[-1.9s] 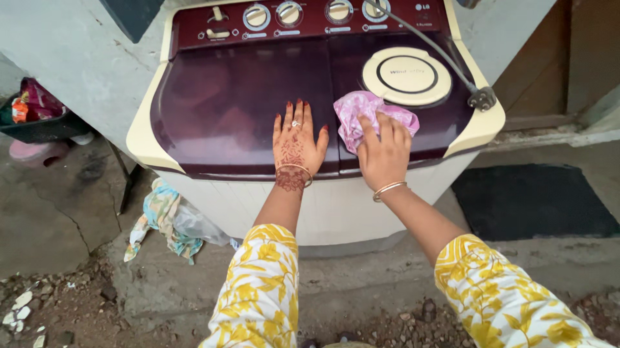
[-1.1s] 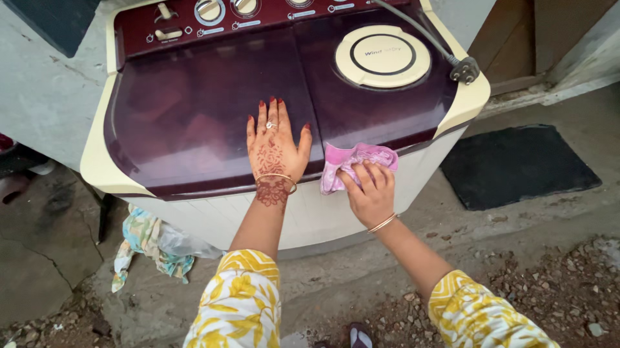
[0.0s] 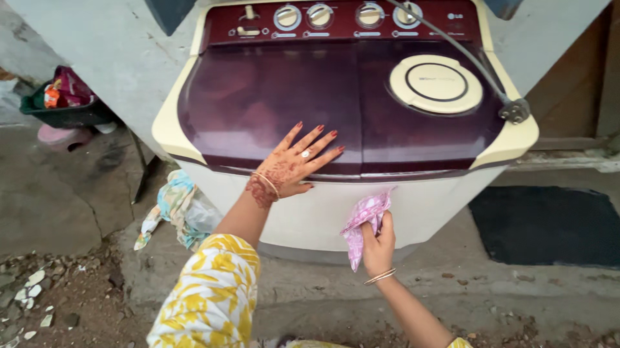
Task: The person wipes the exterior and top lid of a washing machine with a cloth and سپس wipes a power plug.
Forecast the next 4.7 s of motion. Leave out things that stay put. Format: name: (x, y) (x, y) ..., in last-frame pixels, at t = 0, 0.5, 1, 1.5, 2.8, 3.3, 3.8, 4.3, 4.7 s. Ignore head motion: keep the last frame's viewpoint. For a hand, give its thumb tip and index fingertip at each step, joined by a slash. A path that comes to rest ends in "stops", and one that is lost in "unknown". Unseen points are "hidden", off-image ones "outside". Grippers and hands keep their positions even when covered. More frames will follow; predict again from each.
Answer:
pink patterned cloth: (365, 218) (329, 207) (332, 170) (310, 181) (250, 173) (197, 168) (192, 170) (190, 172) (199, 188)
left hand: (309, 191)/(342, 151) (265, 174)/(297, 142) (277, 162)/(306, 143) (218, 155)/(244, 152) (186, 151)/(154, 100) (185, 150)/(170, 112) (183, 150)/(170, 114) (179, 150)/(165, 113) (180, 150)/(164, 113)
right hand: (365, 221)/(369, 215) (344, 208)/(349, 194) (335, 159)/(339, 147) (315, 177)/(318, 167) (250, 168)/(256, 162) (199, 167)/(205, 156) (193, 171)/(197, 157) (188, 174)/(189, 160) (205, 198)/(204, 183)

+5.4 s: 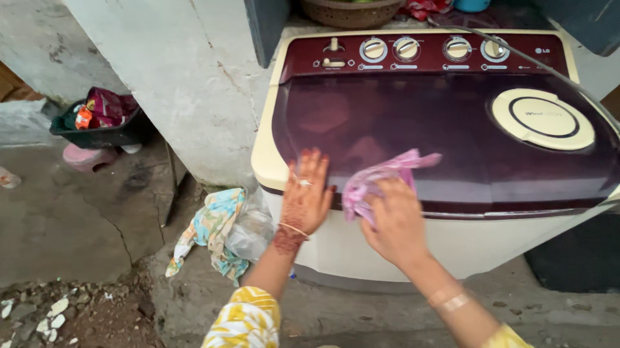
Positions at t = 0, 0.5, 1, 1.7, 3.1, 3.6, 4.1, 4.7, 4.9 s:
pink patterned cloth: (378, 178) (446, 182) (470, 189) (545, 97) (420, 97) (405, 156) (416, 174) (478, 154) (477, 161)
grey power cord with three-pin plug: (593, 102) (593, 102) (593, 102) (593, 102) (470, 134) (358, 99) (368, 142) (425, 185) (417, 200)
left hand: (332, 190)/(323, 158) (352, 198)/(345, 170) (344, 195)/(340, 170) (404, 137)/(394, 124) (388, 134)/(366, 107) (339, 89)/(358, 83) (328, 83)/(334, 77) (344, 156)/(351, 155) (341, 172)/(346, 171)
right hand: (362, 218)/(371, 197) (428, 227)/(432, 202) (463, 229)/(463, 210) (545, 90)/(585, 61) (404, 68)/(416, 65) (382, 134)/(391, 111) (416, 167)/(404, 144) (496, 153)/(478, 140) (496, 159)/(476, 148)

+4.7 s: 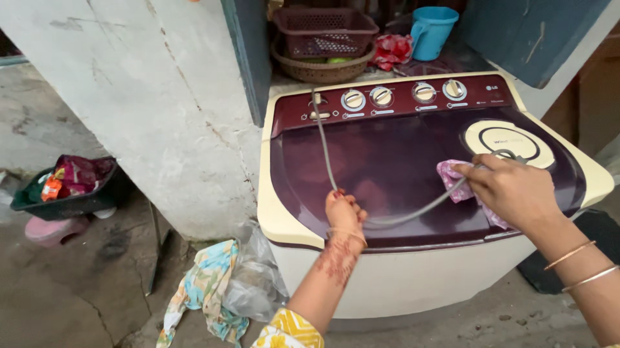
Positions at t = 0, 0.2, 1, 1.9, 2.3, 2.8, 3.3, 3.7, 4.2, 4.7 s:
pink patterned cloth: (457, 182) (457, 188) (375, 194) (297, 187) (295, 160) (199, 146) (163, 179) (179, 183) (111, 105) (91, 106)
grey power cord with three-pin plug: (417, 213) (412, 228) (407, 139) (375, 150) (333, 145) (271, 144) (220, 163) (181, 128) (153, 121) (134, 108)
left hand: (337, 193)/(343, 192) (337, 209)/(341, 207) (268, 164)/(263, 170) (227, 184)/(232, 197) (185, 186)/(192, 198) (185, 193)/(194, 194) (191, 169)/(195, 177) (167, 146)/(178, 145) (127, 126)/(138, 129) (91, 109)/(104, 109)
right hand: (472, 180)/(455, 170) (472, 185)/(454, 176) (376, 180)/(362, 170) (306, 189)/(293, 181) (301, 166)/(298, 155) (190, 162)/(190, 157) (141, 193)/(140, 189) (173, 204)/(160, 189) (108, 121)/(100, 104) (87, 128)/(72, 104)

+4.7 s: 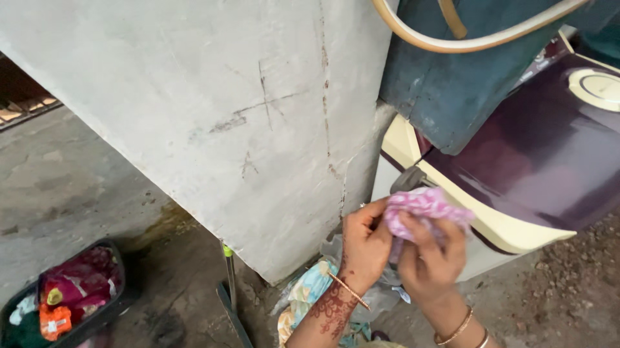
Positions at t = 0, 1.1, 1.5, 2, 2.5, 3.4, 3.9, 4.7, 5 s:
pink patterned cloth: (424, 208) (515, 192) (506, 172) (480, 174) (470, 179) (437, 185) (449, 170) (438, 202) (426, 197)
grey power cord with three-pin plug: (409, 181) (447, 173) (452, 182) (442, 189) (433, 199) (429, 221) (421, 205) (438, 219) (439, 214)
left hand: (394, 211)/(402, 202) (434, 189)/(440, 185) (435, 200)/(439, 186) (429, 206)/(428, 193) (423, 215)/(421, 203) (411, 232)/(410, 215) (404, 227)/(403, 208) (423, 230)/(419, 218) (419, 232)/(416, 217)
right hand: (414, 235)/(406, 219) (512, 208)/(516, 196) (482, 190)/(485, 191) (484, 187)/(475, 183) (472, 198)/(464, 195) (453, 211)/(430, 210) (463, 192)/(442, 182) (459, 203)/(438, 198) (452, 212)/(446, 183)

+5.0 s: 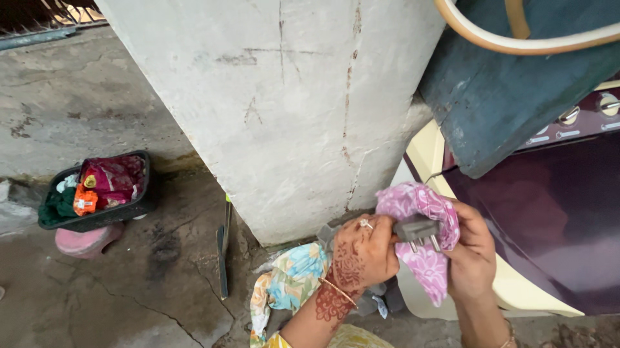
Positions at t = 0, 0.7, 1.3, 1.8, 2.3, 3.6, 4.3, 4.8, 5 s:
pink patterned cloth: (418, 213) (414, 246) (412, 250) (424, 223) (423, 217) (427, 252) (402, 241) (359, 245) (352, 240)
grey power cord with three-pin plug: (417, 230) (404, 213) (405, 214) (377, 193) (374, 188) (377, 191) (381, 213) (345, 202) (342, 204)
left hand: (389, 241)/(391, 224) (378, 233)/(381, 228) (378, 233)/(380, 228) (364, 210)/(366, 215) (365, 207)/(363, 184) (369, 215)/(374, 192) (371, 218)/(387, 190) (322, 190)/(346, 181) (319, 189)/(341, 183)
right hand: (439, 239)/(445, 206) (422, 241)/(441, 217) (415, 242)/(432, 222) (435, 230)/(446, 198) (439, 243)/(427, 231) (454, 256)/(454, 243) (378, 248)/(366, 247) (394, 244)/(377, 225) (359, 234)/(367, 211)

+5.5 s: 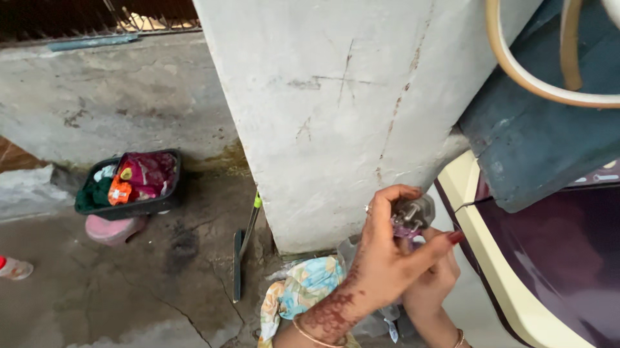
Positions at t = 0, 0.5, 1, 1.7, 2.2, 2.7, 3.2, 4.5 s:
grey power cord with three-pin plug: (413, 212) (429, 245) (436, 270) (428, 270) (426, 268) (424, 264) (427, 272) (403, 257)
left hand: (441, 238)/(409, 196) (453, 251)/(466, 241) (464, 278)/(478, 278) (457, 276)/(475, 269) (454, 274)/(468, 270) (453, 269)/(468, 260) (455, 285)/(443, 231) (432, 255)/(449, 245)
right hand: (402, 242)/(420, 228) (400, 275)/(416, 263) (420, 284)/(435, 274) (413, 275)/(435, 256) (416, 274)/(431, 261) (420, 271)/(435, 254) (431, 278)/(432, 262) (407, 262)/(426, 253)

